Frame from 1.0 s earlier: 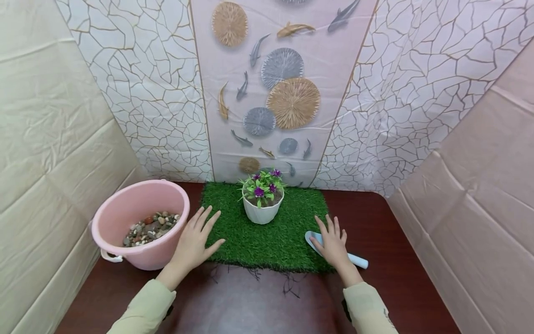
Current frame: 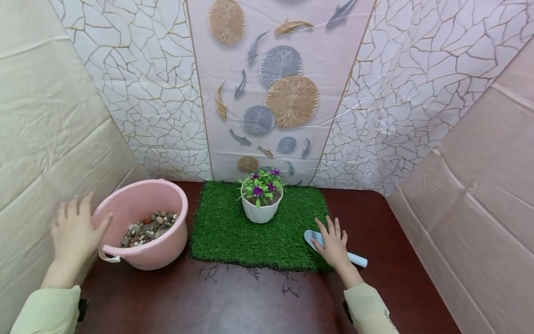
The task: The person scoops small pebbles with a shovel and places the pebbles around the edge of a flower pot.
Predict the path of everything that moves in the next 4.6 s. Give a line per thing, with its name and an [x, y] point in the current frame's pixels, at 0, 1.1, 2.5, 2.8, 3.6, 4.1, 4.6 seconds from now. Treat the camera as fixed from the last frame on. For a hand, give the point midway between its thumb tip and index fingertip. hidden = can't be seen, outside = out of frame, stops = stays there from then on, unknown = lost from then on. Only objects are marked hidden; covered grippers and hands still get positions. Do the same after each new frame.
pink plastic bucket: [141, 225] [141, 224] [139, 226] [137, 229] [131, 244] [132, 248] [138, 255]
left hand: [112, 201] [114, 202] [111, 211] [108, 215] [102, 227] [105, 230] [114, 232]
right hand: [319, 228] [318, 231] [307, 236] [318, 236] [334, 238] [294, 231] [236, 239]

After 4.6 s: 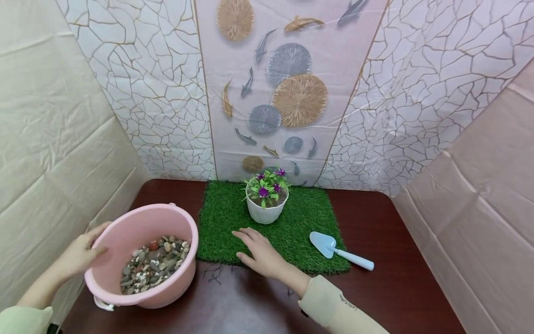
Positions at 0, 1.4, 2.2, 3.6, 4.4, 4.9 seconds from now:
pink plastic bucket: [143, 256] [159, 279] [189, 284] [242, 287] [241, 287] [251, 285]
light blue shovel: [336, 250] [336, 250] [335, 249] [338, 246] [329, 241] [328, 241]
left hand: [118, 233] [138, 249] [167, 252] [214, 255] [229, 248] [241, 242]
right hand: [242, 241] [350, 249] [354, 258] [355, 255] [348, 249] [348, 250]

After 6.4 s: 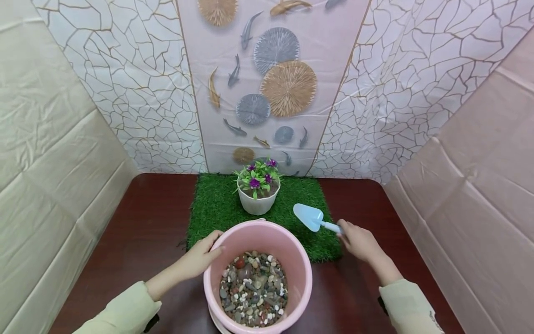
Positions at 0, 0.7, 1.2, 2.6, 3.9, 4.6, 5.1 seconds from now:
light blue shovel: [320, 224] [304, 212] [288, 224] [271, 268] [253, 276] stops
right hand: [341, 231] [328, 219] [315, 231] [298, 264] [276, 272] stops

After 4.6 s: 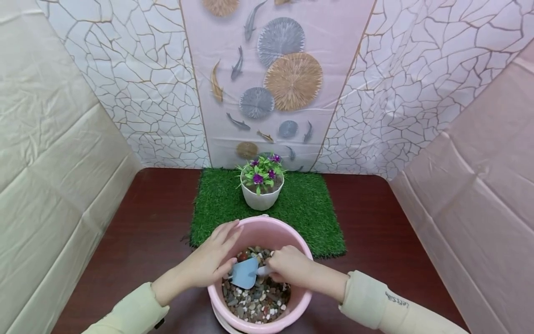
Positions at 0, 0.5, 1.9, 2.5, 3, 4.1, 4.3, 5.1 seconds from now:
light blue shovel: [255, 272] [255, 274] [279, 256] [287, 230] [296, 208] [302, 189] [301, 187] [292, 181]
scoop of small pebbles: hidden hidden [246, 254] [254, 226] [266, 201] [278, 184] [278, 184] hidden
left hand: [245, 240] [245, 241] [237, 233] unknown
right hand: [280, 271] [279, 272] [308, 258] [314, 232] [321, 211] [321, 193] [321, 191] [311, 182]

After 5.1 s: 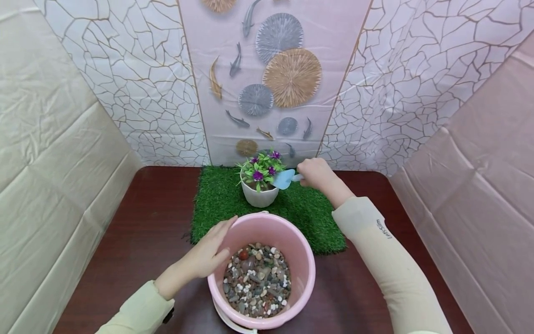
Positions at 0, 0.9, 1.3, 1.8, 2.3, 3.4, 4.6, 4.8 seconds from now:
light blue shovel: [291, 178] [298, 183] [294, 193] [282, 232] [280, 263] [263, 270] [253, 266] [252, 265]
right hand: [310, 179] [321, 185] [320, 197] [313, 235] [298, 258] [286, 264] [277, 260] [277, 259]

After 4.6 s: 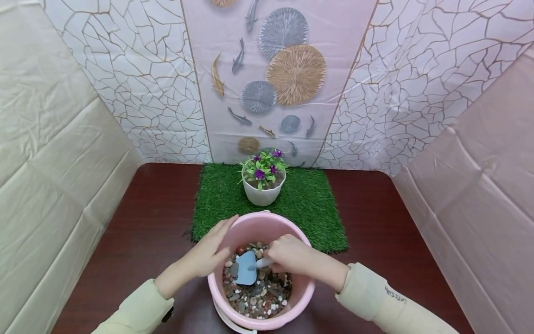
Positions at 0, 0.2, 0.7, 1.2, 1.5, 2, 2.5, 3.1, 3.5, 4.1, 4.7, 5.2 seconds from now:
light blue shovel: [254, 266] [254, 265] [252, 265] [252, 264] [253, 263] [253, 263] [254, 264] [254, 263] [254, 261] [261, 255] [267, 253] [279, 246]
scoop of small pebbles: [233, 271] [233, 270] [233, 270] [233, 270] [233, 269] [233, 269] [234, 269] [234, 268] [233, 266] [237, 258] [241, 254] [251, 245]
right hand: [279, 261] [278, 259] [274, 258] [273, 252] [274, 258] [275, 258] [272, 256] [272, 258] [275, 259] [282, 255] [289, 253] [303, 246]

